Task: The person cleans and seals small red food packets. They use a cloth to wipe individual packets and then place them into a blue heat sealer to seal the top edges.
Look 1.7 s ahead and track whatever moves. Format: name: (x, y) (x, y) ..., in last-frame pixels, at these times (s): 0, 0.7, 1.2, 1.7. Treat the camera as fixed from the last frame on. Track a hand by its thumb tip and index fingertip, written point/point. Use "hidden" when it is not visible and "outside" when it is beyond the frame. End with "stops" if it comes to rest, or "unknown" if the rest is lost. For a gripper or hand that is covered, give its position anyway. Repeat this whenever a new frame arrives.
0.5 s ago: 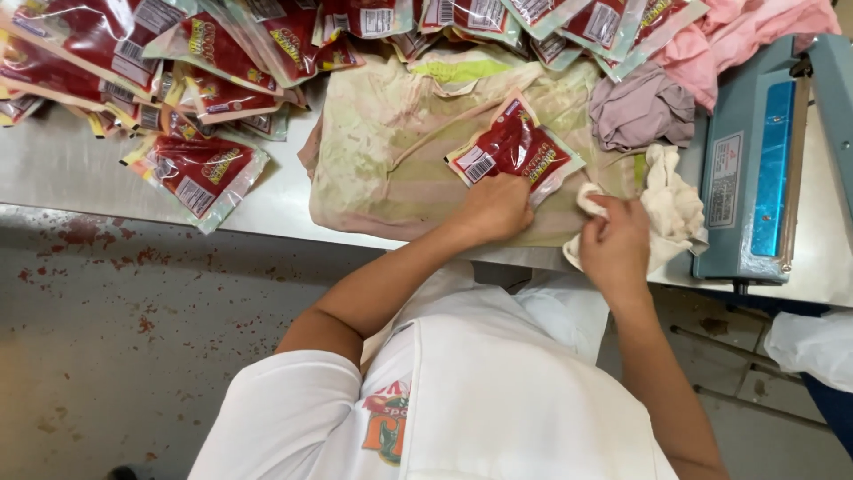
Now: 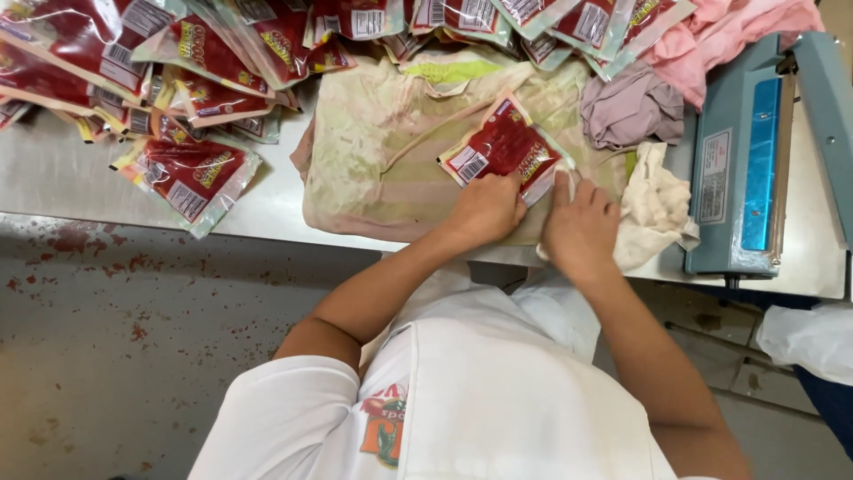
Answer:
red food packet: (508, 149) (508, 151) (514, 160) (494, 173)
cream white wiping cloth: (646, 211) (643, 211) (629, 209) (596, 180)
left hand: (517, 197)/(513, 193) (508, 218)/(510, 220) (472, 172)/(471, 163) (448, 157)/(442, 167)
right hand: (559, 214)/(562, 174) (540, 244)/(523, 222) (625, 171)/(607, 151) (488, 138)/(483, 122)

